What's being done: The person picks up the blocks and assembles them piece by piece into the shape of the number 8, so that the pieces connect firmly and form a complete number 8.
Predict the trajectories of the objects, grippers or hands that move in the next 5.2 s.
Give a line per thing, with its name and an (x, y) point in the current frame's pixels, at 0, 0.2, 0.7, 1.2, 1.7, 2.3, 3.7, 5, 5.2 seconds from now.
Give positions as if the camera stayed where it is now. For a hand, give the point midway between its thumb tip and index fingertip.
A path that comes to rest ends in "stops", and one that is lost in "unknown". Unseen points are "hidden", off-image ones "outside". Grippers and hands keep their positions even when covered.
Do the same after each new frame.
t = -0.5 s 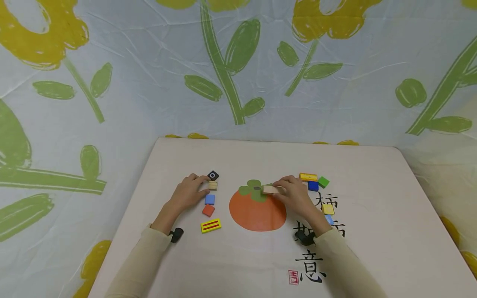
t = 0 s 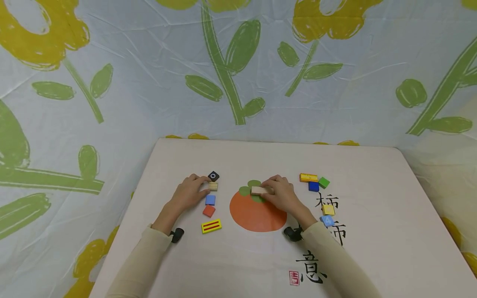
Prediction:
small plain wooden cube: (213, 186) (214, 187) (219, 186) (230, 184) (240, 184) (244, 184) stops
left hand: (210, 187) (210, 188) (216, 187) (227, 186) (238, 186) (242, 185) stops
right hand: (261, 192) (261, 193) (262, 193) (270, 193) stops

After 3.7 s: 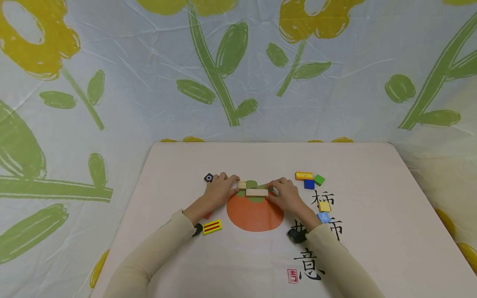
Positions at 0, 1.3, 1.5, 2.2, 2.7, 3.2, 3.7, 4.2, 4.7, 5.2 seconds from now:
plain light blue cube: (207, 203) (207, 203) (207, 203) (207, 203) (207, 203) (207, 203) (206, 203) (207, 202) (208, 198) (225, 197)
left hand: (240, 186) (241, 185) (240, 184) (212, 187) (202, 194) (203, 200) (204, 204) (204, 204) (206, 200) (223, 199)

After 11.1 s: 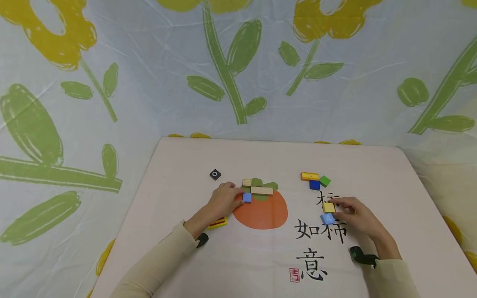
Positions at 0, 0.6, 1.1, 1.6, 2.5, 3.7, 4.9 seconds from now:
yellow cube: (329, 208) (328, 205) (322, 194) (301, 181) (278, 179) (276, 184) (277, 185)
right hand: (334, 208) (333, 206) (327, 195) (306, 183) (282, 181) (280, 186) (280, 187)

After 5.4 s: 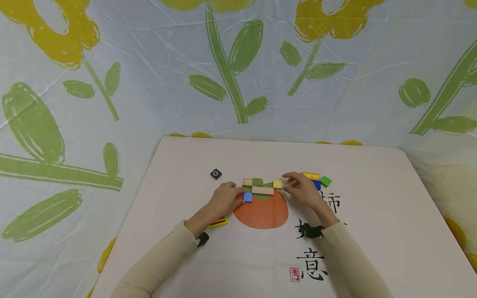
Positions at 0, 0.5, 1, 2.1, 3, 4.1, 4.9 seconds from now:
light blue cube with white marking: (328, 219) (328, 219) (328, 219) (328, 219) (323, 216) (285, 198) (277, 200)
right hand: (284, 183) (300, 186) (319, 194) (334, 218) (328, 217) (289, 200) (282, 202)

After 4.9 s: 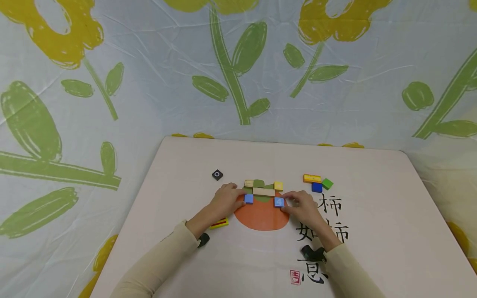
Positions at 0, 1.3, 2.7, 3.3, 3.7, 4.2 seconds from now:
left hand: (247, 199) (248, 199) (242, 197) (225, 192) (212, 200) (210, 208)

